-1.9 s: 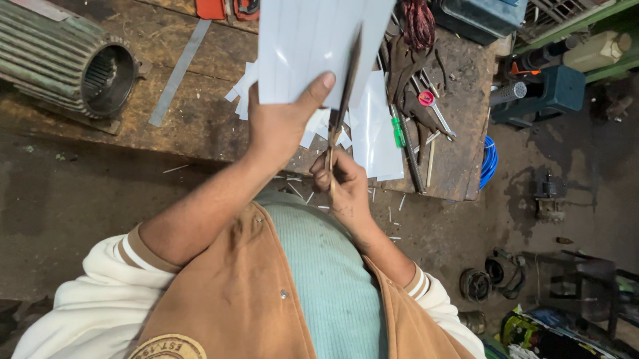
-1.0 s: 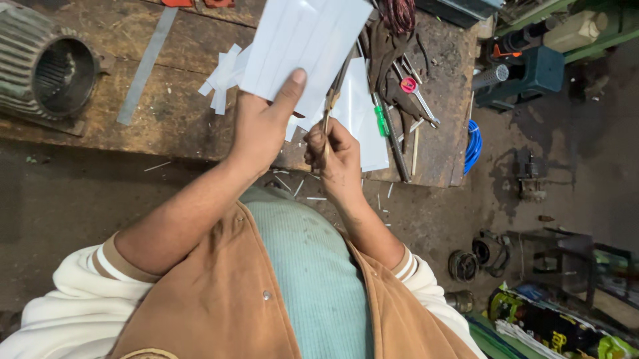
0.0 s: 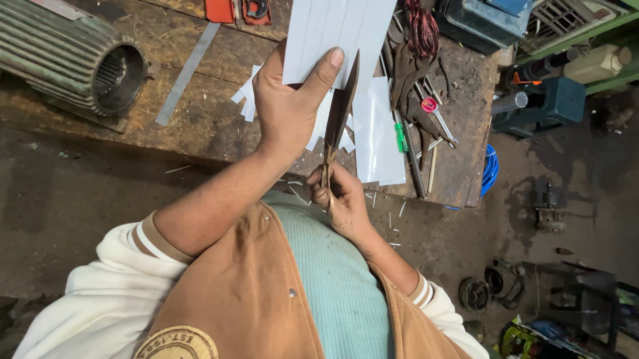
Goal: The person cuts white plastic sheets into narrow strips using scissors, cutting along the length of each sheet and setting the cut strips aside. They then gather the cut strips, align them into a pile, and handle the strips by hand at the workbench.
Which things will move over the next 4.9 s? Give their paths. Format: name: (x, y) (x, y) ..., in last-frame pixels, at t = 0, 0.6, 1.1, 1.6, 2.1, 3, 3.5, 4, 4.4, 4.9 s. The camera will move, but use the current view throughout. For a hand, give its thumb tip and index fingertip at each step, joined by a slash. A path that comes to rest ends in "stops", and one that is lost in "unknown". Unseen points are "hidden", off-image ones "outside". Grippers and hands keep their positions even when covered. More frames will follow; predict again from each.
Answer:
scissors with brass handles: (330, 150) (330, 151) (328, 148) (332, 150) (343, 143) (351, 136) (343, 131) (328, 152) (329, 150) (340, 144)
white plastic sheet with ruled lines: (334, 35) (333, 37) (327, 36) (335, 52) (348, 69) (353, 78) (326, 36) (342, 31) (344, 36) (355, 47)
left hand: (334, 58)/(330, 43) (334, 60)/(329, 47) (282, 12)/(287, 11) (304, 43)/(299, 50) (320, 64)/(312, 70) (326, 71)/(314, 79) (308, 25)/(297, 21) (319, 7)/outside (321, 11)/(317, 5) (340, 33)/(325, 34)
right hand: (314, 191)/(313, 183) (310, 186)/(314, 187) (310, 188)/(318, 192) (313, 190)/(319, 193) (324, 187)/(323, 183) (328, 169)/(330, 173) (329, 170)/(323, 171) (314, 191)/(312, 185) (315, 192)/(314, 187) (325, 186)/(323, 182)

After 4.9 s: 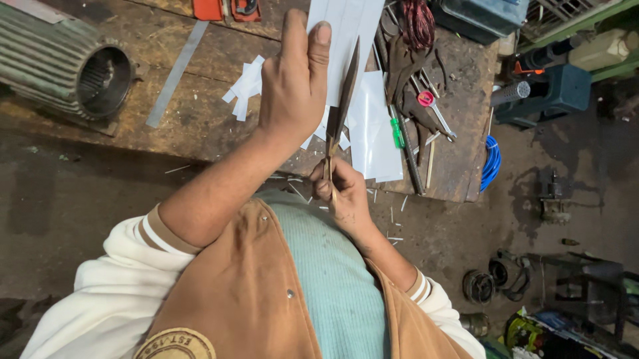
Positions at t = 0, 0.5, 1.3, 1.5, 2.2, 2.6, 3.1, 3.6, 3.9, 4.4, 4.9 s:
scissors with brass handles: (332, 142) (343, 136) (349, 126) (347, 120) (329, 137) (346, 114) (329, 113) (312, 158) (315, 157) (322, 152) (331, 145)
white plastic sheet with ruled lines: (341, 42) (354, 64) (356, 76) (346, 74) (317, 45) (333, 85) (303, 73) (316, 40) (323, 45) (335, 59) (344, 75)
left hand: (325, 28)/(310, 29) (336, 53)/(325, 55) (337, 69)/(330, 69) (330, 63)/(316, 79) (301, 27)/(292, 44) (317, 78)/(305, 94) (285, 64)/(279, 81) (293, 16)/(296, 14) (300, 20)/(303, 20) (315, 55)/(311, 62) (324, 75)/(319, 90)
right hand: (318, 185)/(316, 180) (328, 178)/(323, 174) (324, 156)/(327, 164) (326, 149)/(325, 159) (325, 179)/(308, 165) (334, 145)/(323, 142) (331, 136)/(313, 146) (300, 203)/(297, 188) (299, 197)/(303, 192) (307, 193)/(307, 187) (313, 185)/(311, 181)

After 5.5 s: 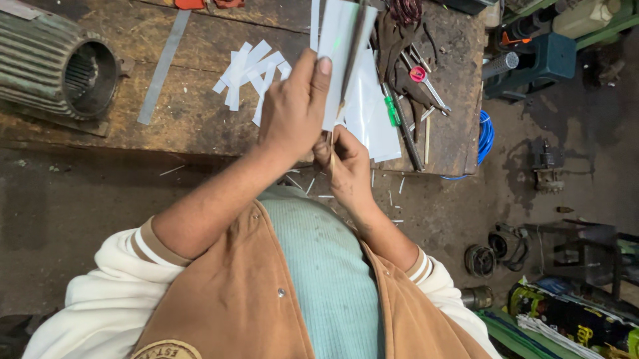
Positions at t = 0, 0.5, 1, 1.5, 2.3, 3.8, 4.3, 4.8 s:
scissors with brass handles: (340, 112) (312, 137) (311, 140) (314, 137) (316, 133) (310, 125) (309, 147) (367, 145)
white plastic sheet with ruled lines: (340, 62) (299, 17) (317, 17) (323, 13) (326, 23) (307, 91) hidden hidden
left hand: (327, 62)/(318, 78) outside outside (304, 2)/outside (308, 20)/(303, 24) (301, 83)/(295, 89) (264, 114)/(258, 118) (266, 109)/(259, 109)
right hand: (318, 144)/(318, 151) (315, 176)/(299, 167) (301, 179)/(302, 175) (307, 176)/(307, 173) (301, 169)/(307, 172) (298, 158)/(299, 169) (296, 177)/(303, 192) (363, 173)/(374, 173)

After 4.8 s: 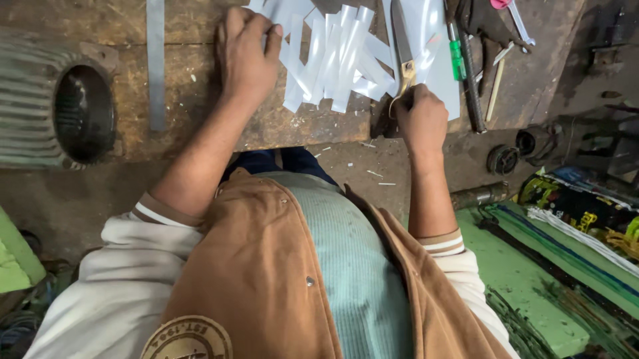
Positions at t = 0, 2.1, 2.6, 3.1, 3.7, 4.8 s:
scissors with brass handles: (406, 68) (405, 36) stops
narrow white plastic strip: hidden (356, 93) (400, 75) (323, 113) (334, 111) (302, 116)
ribbed green motor housing: (42, 102) hidden hidden (55, 84) stops
right hand: (398, 98)/(411, 97) (388, 72)/(386, 66) (441, 53)/(440, 45) (353, 84)/(350, 69) (348, 115)/(350, 107) (313, 118)/(314, 117)

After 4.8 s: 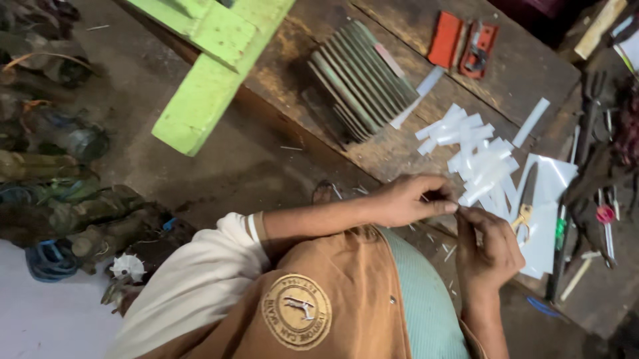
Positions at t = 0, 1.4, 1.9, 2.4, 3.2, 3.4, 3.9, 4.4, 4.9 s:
scissors with brass handles: (524, 211) (524, 211) (524, 211) (524, 211) (511, 218) (515, 225) (430, 206) (433, 204) (439, 197)
narrow white plastic strip: (454, 206) (399, 214) (384, 218) (404, 223) (379, 166) (378, 172) (394, 162) stops
left hand: (453, 209)/(448, 197) (401, 203)/(407, 195) (397, 202)/(402, 198) (408, 218)/(410, 204) (391, 196)/(394, 193) (381, 204)/(397, 189) (395, 196)/(415, 180) (392, 199)/(413, 183) (401, 194)/(414, 189)
right hand: (463, 213)/(469, 212) (418, 220)/(426, 215) (410, 222)/(424, 222) (423, 230)/(429, 225) (496, 237)/(496, 219) (504, 235)/(510, 220) (420, 191)/(433, 187) (419, 191)/(428, 181) (428, 186)/(439, 178)

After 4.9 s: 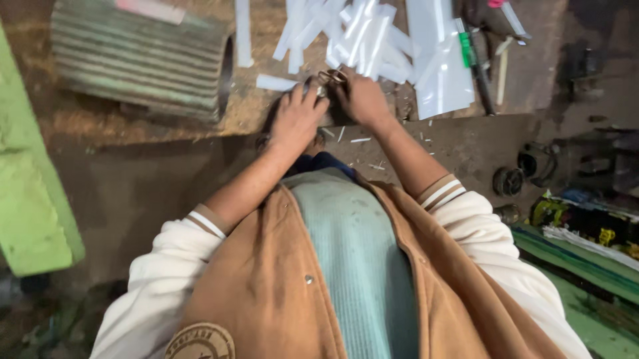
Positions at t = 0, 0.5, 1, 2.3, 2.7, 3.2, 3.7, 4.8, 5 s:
scissors with brass handles: (349, 86) (360, 141) (374, 115) (343, 89) (343, 93) (345, 74) (345, 80) stops
narrow white plastic strip: (285, 85) (325, 105) (329, 129) (282, 79) (278, 80) (267, 82) (280, 102) hidden hidden
left hand: (316, 110)/(324, 96) (328, 144)/(338, 138) (331, 114)/(325, 102) (307, 111)/(312, 85) (306, 109)/(310, 93) (308, 87)/(308, 81) (273, 104)/(270, 96) (221, 125)/(217, 120) (219, 127)/(215, 121)
right hand: (333, 83)/(337, 66) (330, 104)/(324, 109) (339, 112)/(338, 105) (322, 85)/(328, 71) (326, 86)/(326, 74) (339, 78)/(343, 62) (281, 112)/(283, 94) (220, 82)/(219, 71) (218, 80)/(220, 71)

